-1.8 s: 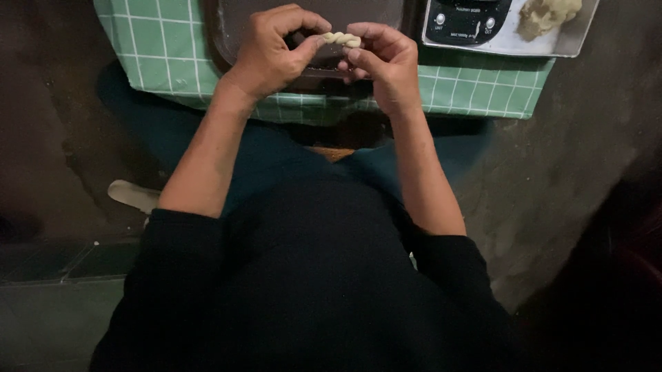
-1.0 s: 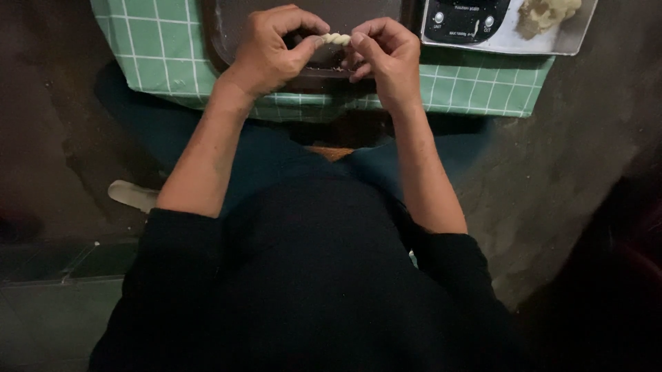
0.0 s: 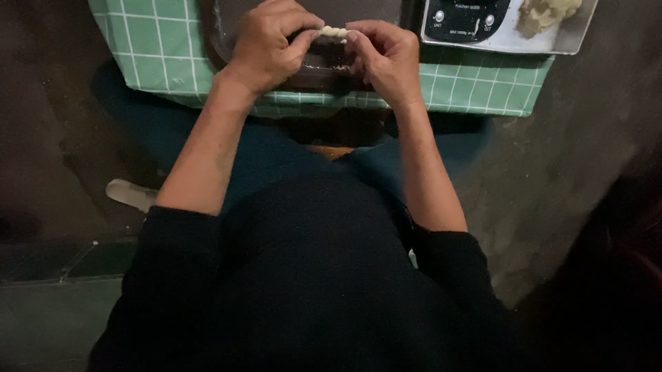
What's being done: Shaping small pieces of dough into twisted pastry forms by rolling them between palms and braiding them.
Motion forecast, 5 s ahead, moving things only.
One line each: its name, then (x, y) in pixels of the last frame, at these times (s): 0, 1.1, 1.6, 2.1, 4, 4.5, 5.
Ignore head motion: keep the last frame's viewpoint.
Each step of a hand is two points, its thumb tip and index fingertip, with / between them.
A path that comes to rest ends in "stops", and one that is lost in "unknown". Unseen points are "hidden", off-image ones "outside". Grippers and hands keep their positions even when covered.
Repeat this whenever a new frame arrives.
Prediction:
left hand: (313, 31)/(317, 26) (303, 24)/(304, 22) unknown

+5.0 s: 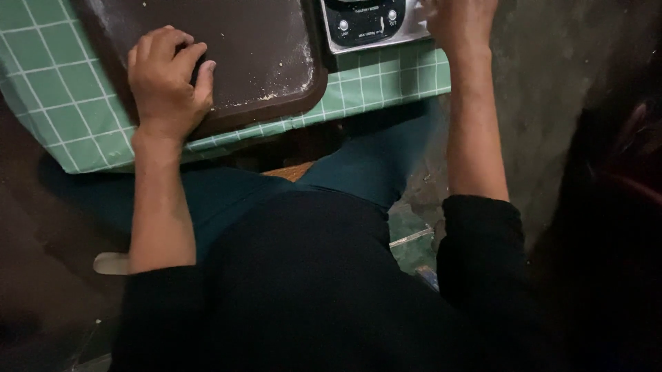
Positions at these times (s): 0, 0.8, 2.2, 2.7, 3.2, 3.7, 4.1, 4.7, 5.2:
small pale dough piece: hidden hidden hidden (235, 42) (229, 48) (226, 50) (210, 48) (214, 47) (230, 47)
left hand: (202, 72)/(202, 55) (208, 66)/(205, 52) (209, 63)/(205, 49) (244, 59)/(230, 28) (226, 52)/(226, 39) (222, 48)/(228, 37) (221, 51)/(219, 40) (197, 38)/(219, 30) (221, 41)/(229, 33)

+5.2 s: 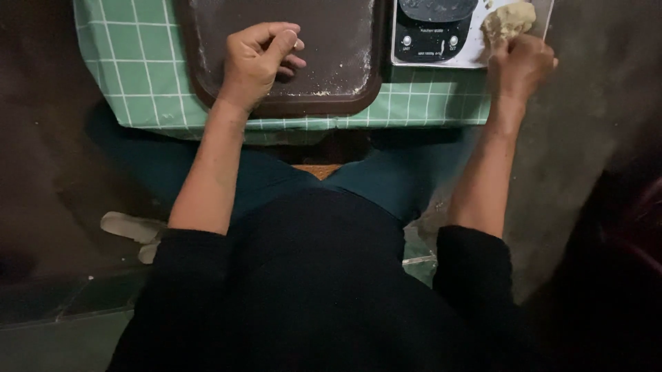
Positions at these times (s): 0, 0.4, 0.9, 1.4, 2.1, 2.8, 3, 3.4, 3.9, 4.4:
small pale dough piece: (296, 42) (295, 39) (296, 32) (284, 37) (286, 35) (279, 24) (277, 26) (290, 24) (310, 37) (299, 35)
left hand: (290, 35)/(297, 29) (288, 32)/(296, 23) (295, 36)/(299, 20) (283, 35)/(293, 20) (288, 38)/(297, 24) (281, 24)/(292, 12) (286, 29)/(293, 15) (288, 35)/(302, 15) (314, 43)/(321, 27) (290, 31)/(307, 20)
right hand: (510, 45)/(509, 46) (451, 27)/(450, 24) (301, 46)/(296, 33) (307, 44)/(302, 32) (308, 44)/(301, 31) (309, 40)/(307, 8) (309, 42)/(312, 4) (315, 44)/(316, 13) (335, 51)/(326, 34) (317, 51)/(312, 27)

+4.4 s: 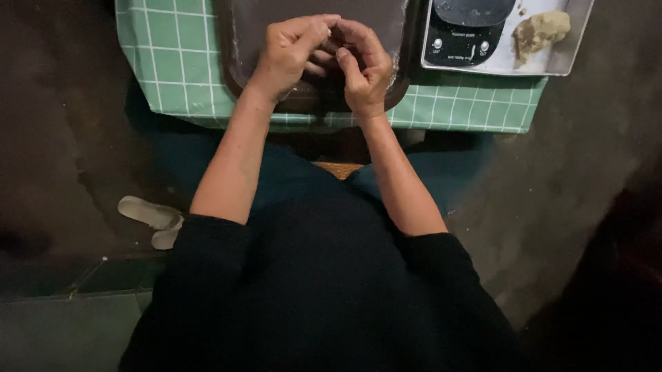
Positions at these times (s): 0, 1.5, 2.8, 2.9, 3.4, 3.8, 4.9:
small pale dough piece: (327, 33) (324, 43) (322, 35) (323, 34) (317, 35) (307, 31) (327, 35)
left hand: (319, 29)/(335, 19) (324, 45)/(328, 27) (319, 44)/(326, 17) (323, 45)/(326, 18) (312, 34)/(321, 30) (317, 36)/(323, 24) (321, 35)/(325, 30)
right hand: (343, 50)/(341, 26) (333, 49)/(341, 20) (336, 43)/(334, 27) (337, 43)/(333, 28) (339, 48)/(331, 36) stops

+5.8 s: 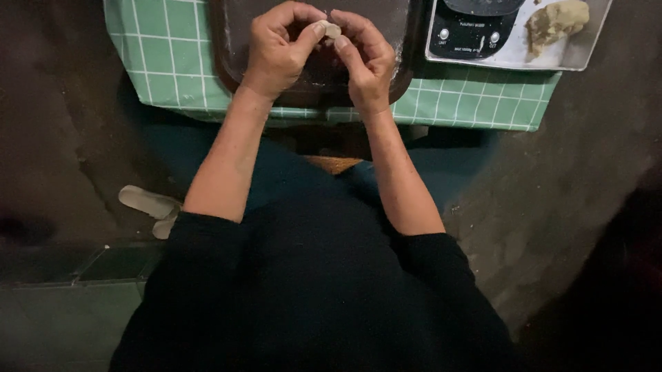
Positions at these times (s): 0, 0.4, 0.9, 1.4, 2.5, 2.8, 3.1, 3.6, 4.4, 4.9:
small pale dough piece: (330, 30) (326, 21) (325, 25) (317, 16) (319, 16) (323, 26) (326, 29) (321, 21) (317, 17) (308, 21)
right hand: (341, 40)/(337, 20) (336, 37)/(330, 22) (336, 38)/(331, 24) (335, 40)/(323, 22) (317, 44)/(329, 13) (317, 43)/(329, 12) (329, 37)/(326, 26) (332, 39)/(330, 13) (340, 49)/(326, 27) (339, 41)/(330, 34)

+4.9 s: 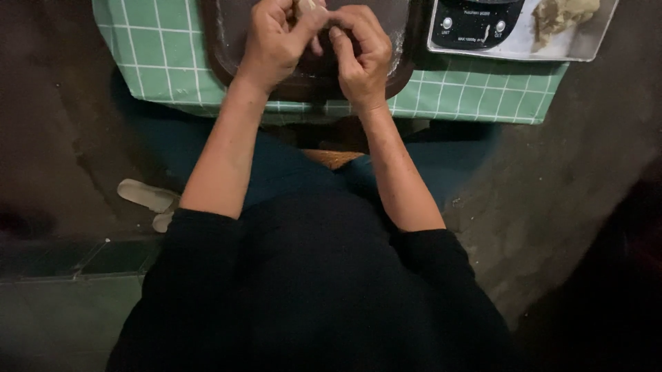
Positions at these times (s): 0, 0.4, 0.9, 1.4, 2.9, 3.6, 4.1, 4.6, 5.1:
small pale dough piece: (306, 6) (310, 6) (316, 6) (318, 14) (310, 6) (312, 17) (303, 13) (304, 8) (319, 20)
left hand: (318, 10)/(324, 15) (311, 3)/(320, 25) (321, 18)/(326, 23) (329, 25)/(331, 25) (315, 17)/(331, 10) (321, 19)/(330, 16) (321, 18)/(322, 21) (307, 7)/(324, 30) (305, 15)/(321, 31)
right hand: (338, 28)/(329, 20) (339, 26)/(329, 17) (341, 24)/(334, 9) (345, 23)/(337, 11) (349, 22)/(338, 10) (352, 21)/(342, 12) (353, 22)/(344, 11) (352, 22)/(342, 15) (318, 28)/(325, 7)

